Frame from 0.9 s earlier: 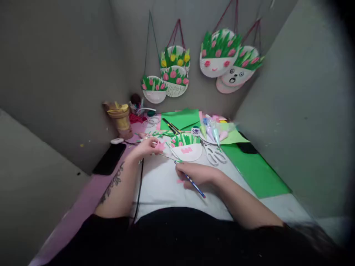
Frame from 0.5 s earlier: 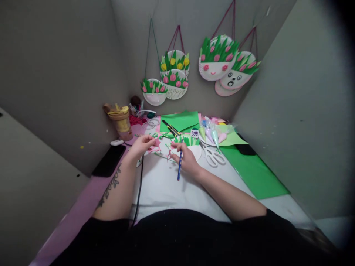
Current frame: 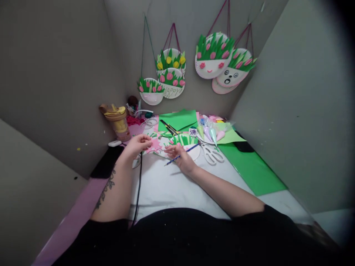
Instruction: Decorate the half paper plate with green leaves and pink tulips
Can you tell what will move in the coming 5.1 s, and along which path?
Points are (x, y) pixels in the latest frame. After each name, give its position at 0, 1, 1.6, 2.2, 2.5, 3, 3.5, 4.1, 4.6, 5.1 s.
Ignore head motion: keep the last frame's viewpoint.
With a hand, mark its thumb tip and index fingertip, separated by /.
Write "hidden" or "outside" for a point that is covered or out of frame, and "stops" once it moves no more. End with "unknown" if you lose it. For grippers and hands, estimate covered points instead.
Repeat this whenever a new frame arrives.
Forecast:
blue pencil: (182, 154) (189, 157) (186, 157) (176, 170) (186, 154) (184, 157) stops
small pink paper piece: (155, 146) (168, 166) stops
left hand: (154, 143)/(151, 142) (163, 163)/(163, 161) stops
right hand: (180, 144)/(169, 151) (178, 150)/(174, 153) (171, 156)/(171, 158) (174, 164)/(171, 165) (176, 151)/(168, 160) (171, 163)/(173, 163) (171, 163)/(172, 163) (170, 164)/(172, 164) stops

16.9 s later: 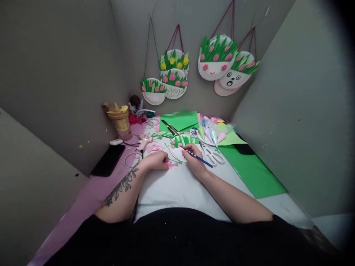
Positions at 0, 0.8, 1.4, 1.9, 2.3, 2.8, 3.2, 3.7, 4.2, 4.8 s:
blue pencil: (198, 157) (171, 173) stops
small pink paper piece: (171, 164) (165, 144) (161, 140) (162, 132) (161, 131) (168, 140) (171, 141) (171, 139) (171, 142) (170, 142)
white-handled scissors: (211, 154) (211, 154) (216, 150) (196, 140) (180, 156) stops
left hand: (167, 167)/(166, 164) (165, 146)/(164, 145) (164, 141)/(160, 140) (165, 134)/(161, 134) (167, 136)/(160, 137) (172, 143)/(169, 141) (174, 145)/(170, 142) (175, 141)/(173, 144) (174, 144)/(172, 149) (173, 145)/(172, 149)
right hand: (184, 150)/(184, 149) (203, 151)/(202, 151) (218, 158)/(221, 159) (191, 159)/(189, 152) (182, 173)/(180, 169) stops

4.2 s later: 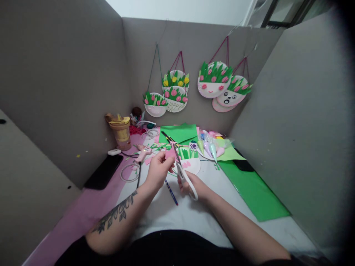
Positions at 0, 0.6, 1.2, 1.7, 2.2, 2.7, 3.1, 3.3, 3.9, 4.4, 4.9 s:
right hand: (180, 185)/(179, 182) (182, 186)/(180, 183) (184, 187)/(181, 183) (183, 187)/(182, 183) (184, 187)/(183, 183) (183, 185)/(183, 183) (185, 187)/(182, 183) (186, 187)/(183, 183) stops

